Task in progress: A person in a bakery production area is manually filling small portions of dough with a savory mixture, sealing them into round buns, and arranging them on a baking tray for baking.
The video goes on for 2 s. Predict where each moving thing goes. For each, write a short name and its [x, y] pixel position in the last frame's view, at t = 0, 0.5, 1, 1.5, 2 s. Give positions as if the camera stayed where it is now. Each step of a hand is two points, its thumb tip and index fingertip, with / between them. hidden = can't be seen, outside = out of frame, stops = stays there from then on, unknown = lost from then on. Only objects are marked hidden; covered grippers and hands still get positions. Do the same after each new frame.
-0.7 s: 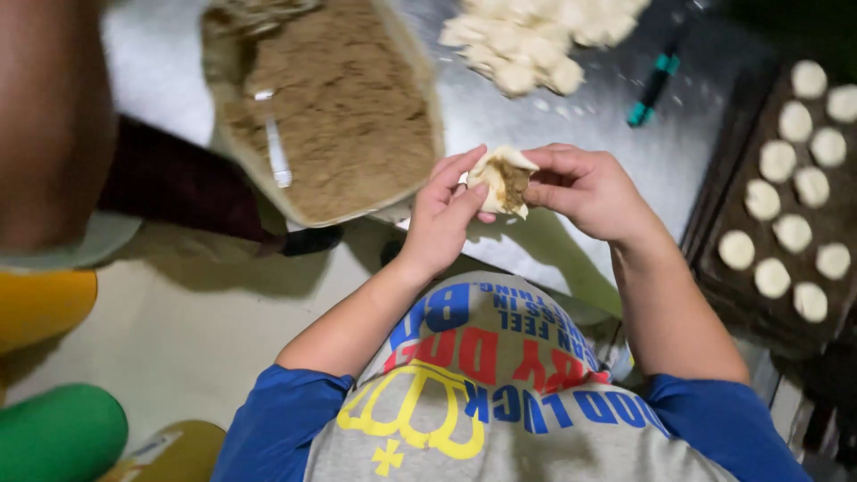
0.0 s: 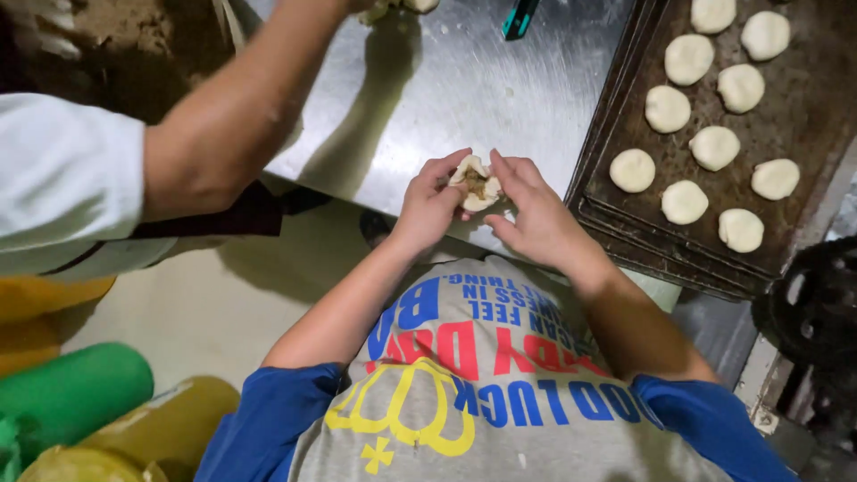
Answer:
left hand: [459, 187]/[466, 153] [475, 201]/[478, 190] [450, 170]/[456, 144] [462, 188]/[475, 160] [459, 181]/[461, 170]
right hand: [491, 217]/[493, 154] [485, 197]/[485, 186] [493, 191]/[509, 175] [470, 195]/[483, 165] [476, 180]/[487, 171]

